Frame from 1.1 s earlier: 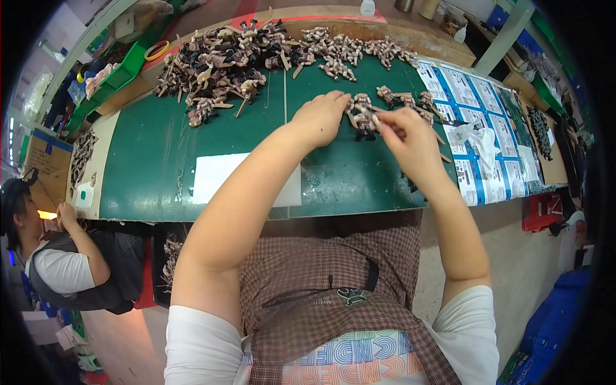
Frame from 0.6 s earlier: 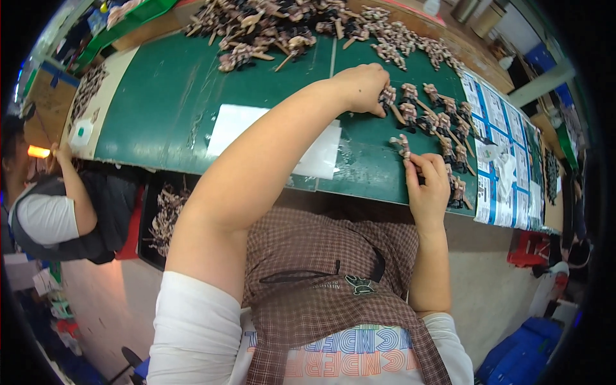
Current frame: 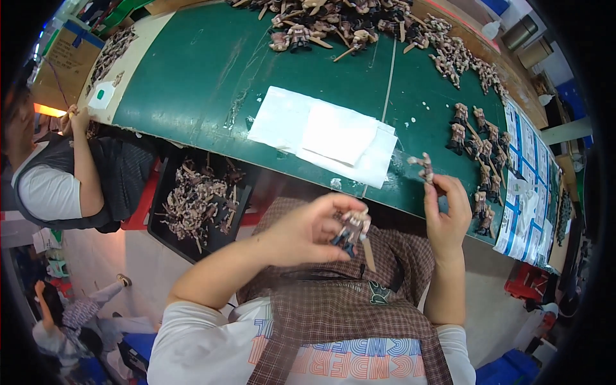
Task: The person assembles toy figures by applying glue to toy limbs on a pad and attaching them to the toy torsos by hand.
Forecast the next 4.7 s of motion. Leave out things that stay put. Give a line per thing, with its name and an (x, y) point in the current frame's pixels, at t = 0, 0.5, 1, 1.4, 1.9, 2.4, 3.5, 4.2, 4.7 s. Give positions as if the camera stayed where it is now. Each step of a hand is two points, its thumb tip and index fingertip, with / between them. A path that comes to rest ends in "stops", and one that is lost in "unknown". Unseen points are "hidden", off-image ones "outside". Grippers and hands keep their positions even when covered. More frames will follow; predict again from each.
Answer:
toy torso with dark legs and sword: (351, 231) (336, 248) (327, 215) (365, 220) (375, 230) (363, 217) (353, 215) (332, 235) hidden
beige and mauve toy limb piece: (423, 167) (347, 126) (372, 118) (379, 242) (377, 247) (366, 233) (355, 219) (329, 228) hidden
left hand: (343, 260)/(362, 207) (321, 272)/(344, 227) (324, 250)/(335, 188) (362, 259)/(373, 190) (370, 272)/(384, 203) (353, 231)/(367, 195) (340, 212)/(350, 188) (325, 227)/(341, 211) (185, 201)/(181, 186)
right hand: (428, 186)/(433, 179) (365, 144)/(368, 140) (381, 145)/(386, 138) (393, 246)/(398, 238) (395, 254)/(400, 244) (392, 247)/(391, 231) (366, 233)/(370, 209) (344, 241)/(340, 222) (441, 119)/(443, 103)

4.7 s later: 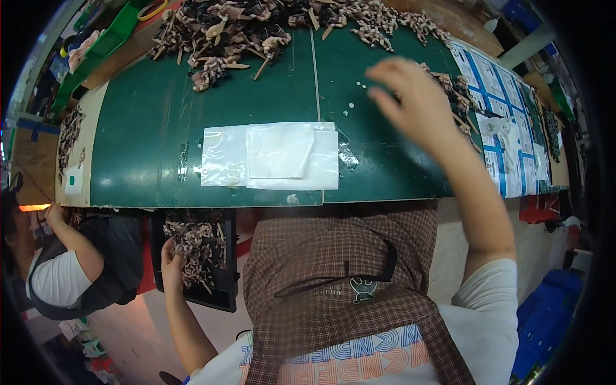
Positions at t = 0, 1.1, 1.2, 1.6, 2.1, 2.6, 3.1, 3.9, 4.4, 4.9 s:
toy torso with dark legs and sword: (404, 102) (404, 102) (404, 102) (401, 103) (400, 132) (376, 251) (312, 254) (302, 225) (332, 228) (332, 241)
beige and mauve toy limb piece: hidden (466, 77) (467, 104) (424, 149) (463, 157) (349, 121) (283, 143) (348, 158) (354, 238) (356, 246)
left hand: (181, 253)/(173, 241) (399, 164)/(398, 138) (398, 133)/(400, 104) (396, 120)/(395, 88) (400, 146)/(392, 112) (372, 270)/(383, 231) (317, 282)/(321, 232) (319, 260)/(305, 190) (344, 264)/(329, 193) (334, 280)/(331, 202)
right hand: (379, 93)/(375, 76) (480, 80)/(461, 65) (480, 112)/(464, 92) (438, 158)/(425, 141) (466, 174)/(456, 161) (370, 138)/(363, 128) (304, 153)/(304, 144) (360, 180)/(359, 160) (368, 240)/(366, 232) (369, 245)/(366, 238)

